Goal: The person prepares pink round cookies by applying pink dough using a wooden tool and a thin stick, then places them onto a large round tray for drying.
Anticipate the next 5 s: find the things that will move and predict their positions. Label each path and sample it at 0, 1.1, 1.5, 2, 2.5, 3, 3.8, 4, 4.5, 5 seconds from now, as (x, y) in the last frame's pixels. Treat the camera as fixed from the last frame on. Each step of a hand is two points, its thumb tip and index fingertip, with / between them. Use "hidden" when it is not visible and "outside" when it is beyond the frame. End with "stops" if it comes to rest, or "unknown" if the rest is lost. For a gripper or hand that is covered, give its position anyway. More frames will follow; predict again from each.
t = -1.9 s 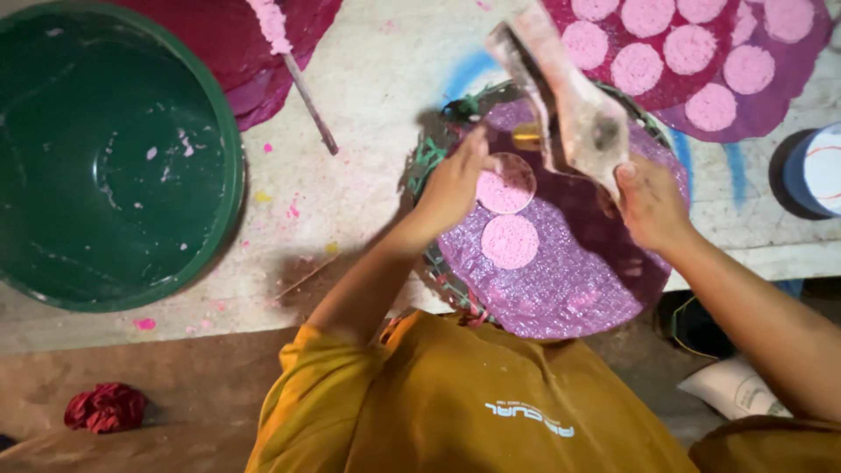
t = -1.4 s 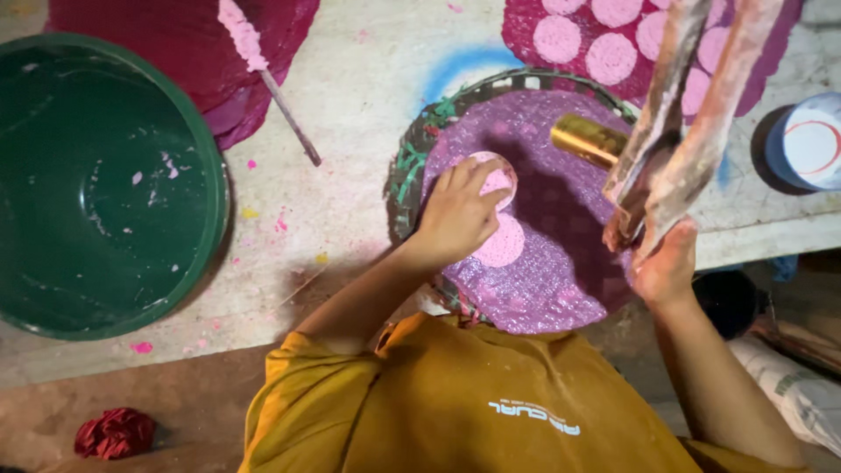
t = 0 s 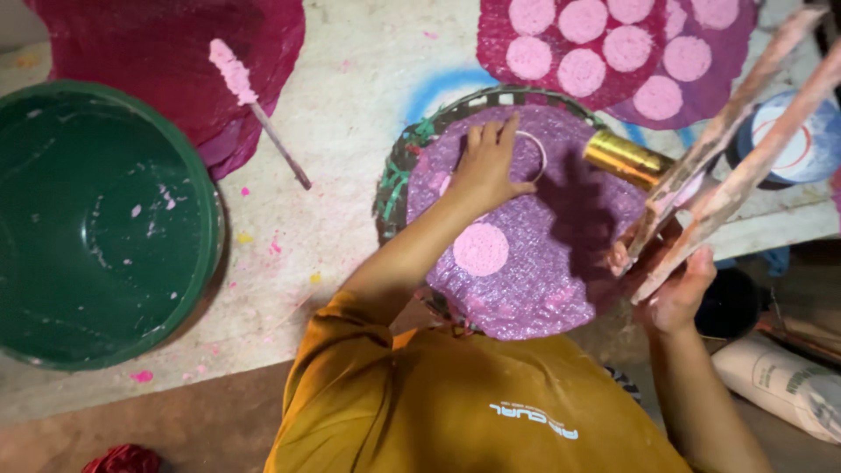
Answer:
wooden dough press with brass nozzle: (690, 197) (535, 123) (525, 134) (448, 270) (367, 407) (246, 238) (252, 216) (258, 220) (263, 227) (323, 212)
thin dough-coated knife: (261, 114) (261, 114) (261, 114) (261, 114) (261, 114) (261, 114) (261, 114) (275, 101) (325, 51) (446, 215)
left hand: (534, 189)/(513, 108) (454, 60)/(463, 84) (446, 65)/(454, 88) (509, 283)/(529, 242) (338, 374)/(359, 341) (277, 292)/(264, 260) (278, 263)/(270, 248) (289, 271)/(268, 241) (302, 274)/(268, 241) (359, 227)/(318, 180)
right hand: (711, 248)/(643, 228) (577, 132)/(592, 147) (571, 141)/(591, 166) (524, 298)/(538, 212) (457, 394)/(471, 352) (228, 78)/(201, 45) (331, 89)/(324, 91) (321, 117)/(318, 119) (386, 63)/(373, 64) (564, 166)/(521, 140)

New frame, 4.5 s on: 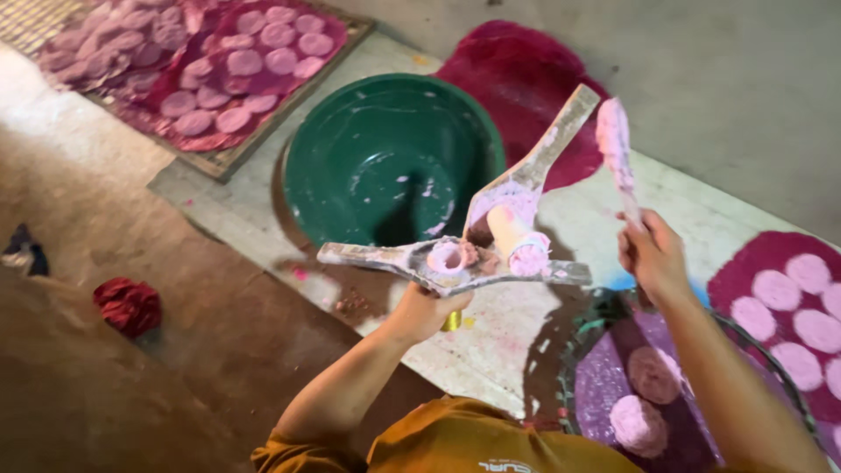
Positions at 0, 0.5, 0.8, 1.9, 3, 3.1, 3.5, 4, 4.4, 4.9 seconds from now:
wooden dough press with brass nozzle: (480, 247) (541, 274) (602, 312) (591, 259) (591, 312) (568, 287) (592, 312) (582, 287) (584, 293) (594, 299)
thin dough-coated knife: (628, 197) (722, 351) (763, 414) (655, 351) (741, 388) (710, 368) (755, 405) (752, 392) (765, 380) (739, 389)
left hand: (471, 295)/(471, 257) (552, 304)/(559, 255) (605, 340)/(615, 276) (604, 284)/(602, 234) (587, 324)/(595, 292) (577, 307)/(584, 284) (587, 310)/(604, 277) (606, 290)/(601, 260) (587, 312)/(600, 278) (595, 323)/(613, 275)
right hand: (629, 228)/(616, 221) (759, 395)/(743, 352) (689, 395)/(657, 346) (646, 390)/(655, 345) (686, 403)/(666, 371) (751, 421)/(710, 367) (681, 381)/(672, 351) (702, 394)/(684, 357) (695, 374)/(668, 333) (676, 374)/(663, 340)

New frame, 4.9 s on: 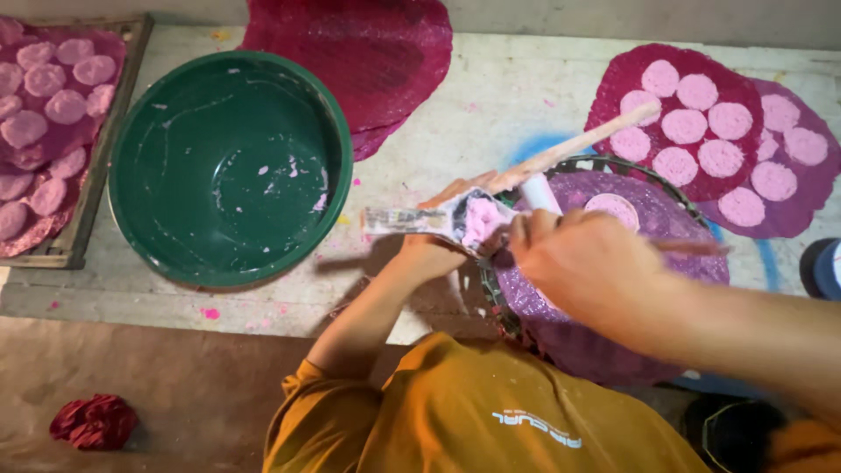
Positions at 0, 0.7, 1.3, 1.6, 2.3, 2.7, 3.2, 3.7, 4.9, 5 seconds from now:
wooden dough press with brass nozzle: (484, 210) (411, 156) (267, 136) (329, 163) (580, 281) (628, 264) (665, 213) (654, 188) (775, 263) (791, 275)
thin dough-coated knife: (605, 242) (498, 244) (439, 174) (417, 154) (420, 143) stops
left hand: (493, 232)/(491, 180) (441, 175)/(419, 129) (317, 160)/(289, 139) (360, 200)/(339, 172) (554, 300)/(573, 281) (620, 310)/(642, 246) (615, 107)/(626, 121) (596, 102)/(608, 107) (595, 247)/(602, 184) (595, 247)/(604, 184)
right hand: (562, 249)/(543, 224) (526, 265)/(509, 227) (452, 197)/(435, 177) (417, 156)/(409, 140) (662, 344)/(649, 299) (685, 304)/(656, 265) (726, 251)/(691, 278) (695, 226)/(682, 267) (794, 330)/(716, 287) (804, 342)/(722, 299)

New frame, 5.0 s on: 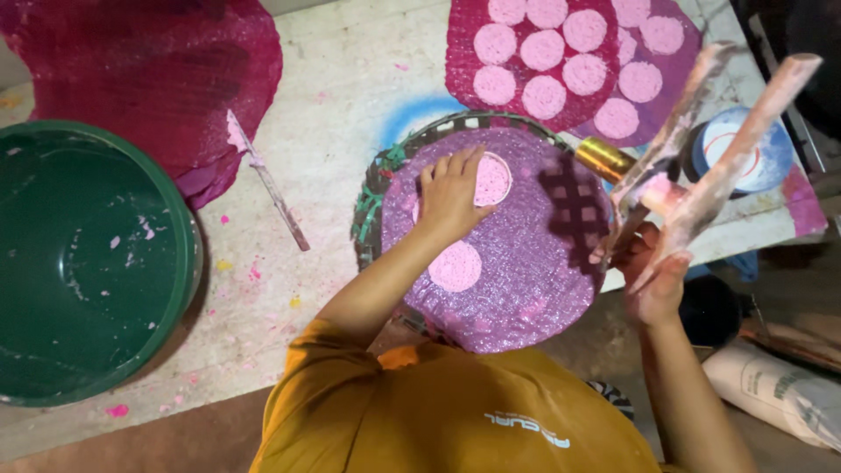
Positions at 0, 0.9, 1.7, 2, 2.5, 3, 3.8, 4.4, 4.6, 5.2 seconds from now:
wooden dough press with brass nozzle: (673, 191) (676, 220) (536, 201) (512, 201) (508, 187) (526, 186) (608, 177) (701, 236) (711, 238) (723, 229)
thin white ring mold: (484, 180) (518, 237) (503, 230) (503, 230) (503, 230) (503, 230) (503, 230) (518, 232) (518, 233) (570, 194)
left hand: (494, 212)/(480, 145) (518, 272)/(513, 204) (433, 125)/(460, 136) (413, 134)/(431, 149) (421, 116)/(436, 132) (440, 123)/(451, 140) (480, 233)/(471, 190) (519, 262)/(540, 224) (529, 264)/(501, 194) (587, 237)/(588, 140)
right hand: (694, 262)/(621, 228) (708, 300)/(619, 248) (593, 211)/(601, 266) (563, 220)/(582, 269) (554, 210)/(569, 228) (569, 206)/(589, 237) (663, 255)/(606, 236) (732, 307)/(652, 270) (731, 316)/(662, 263) (711, 304)/(663, 288)

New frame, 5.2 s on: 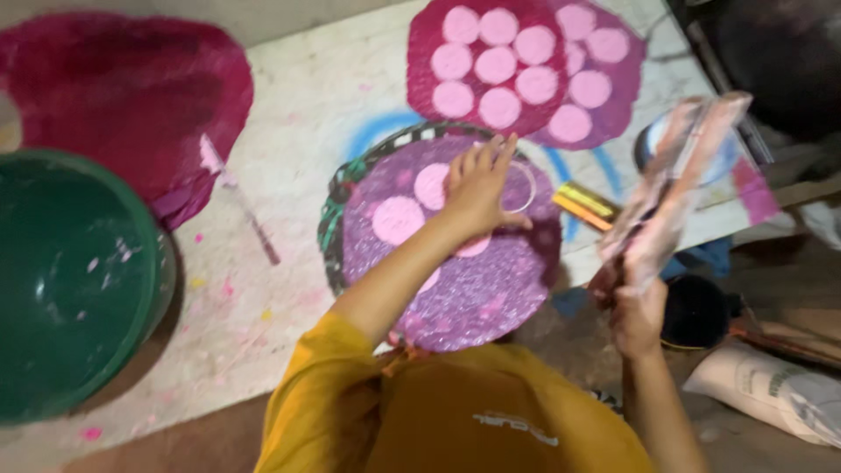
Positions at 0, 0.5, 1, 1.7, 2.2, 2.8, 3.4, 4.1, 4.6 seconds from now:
wooden dough press with brass nozzle: (650, 210) (493, 411) (389, 422) (184, 276) (187, 278) (277, 262) (223, 266) (160, 273) (58, 275)
thin dough-coated knife: (239, 198) (239, 198) (239, 198) (276, 169) (314, 140) (386, 236) (331, 232) (264, 244) (247, 259)
thin white ring mold: (509, 187) (487, 189) stops
left hand: (532, 228)/(521, 137) (489, 399)/(504, 385) (351, 416)/(361, 386) (201, 338)/(202, 318) (206, 339)/(212, 313) (278, 320)/(288, 308) (215, 273)/(210, 248) (176, 275)/(145, 249) (103, 272)/(88, 266)
right hand: (644, 281)/(606, 273) (556, 437)/(558, 365) (453, 442)/(473, 393) (219, 183)/(222, 147) (338, 155)/(336, 154) (426, 250)/(405, 220) (357, 242)/(331, 220) (294, 247)/(223, 250) (315, 260)/(262, 247)

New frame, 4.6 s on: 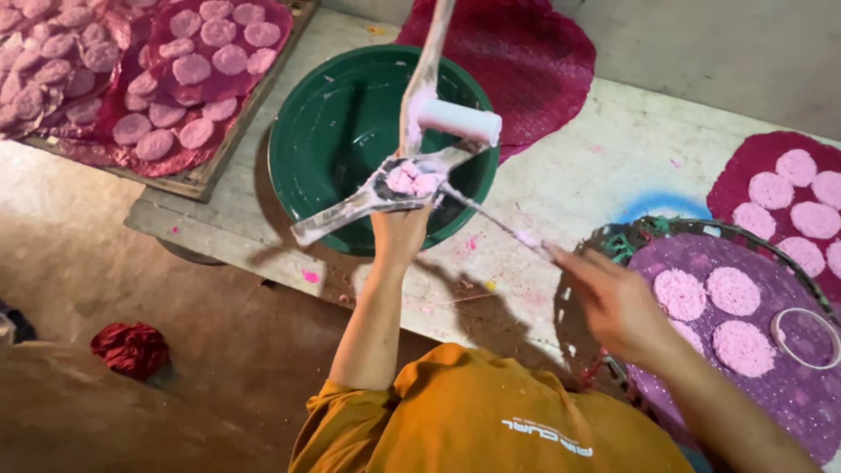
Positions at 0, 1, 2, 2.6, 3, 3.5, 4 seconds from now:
wooden dough press with brass nozzle: (414, 160) (460, 171) (465, 203) (633, 372) (799, 398) outside outside
thin dough-coated knife: (532, 243) (534, 210) (416, 173) stops
thin white ring mold: (806, 338) (806, 338) (806, 338) (806, 338) (806, 338) (792, 354) (823, 372)
left hand: (439, 179)/(434, 169) (460, 187)/(446, 133) (452, 267)/(467, 242) (633, 418)/(654, 379) (761, 448)/(797, 420) (731, 342)/(749, 341) (714, 373)/(753, 347)
right hand: (579, 282)/(552, 243) (560, 231)/(530, 199) (494, 191)/(490, 111) (664, 405)/(692, 397) outside outside outside

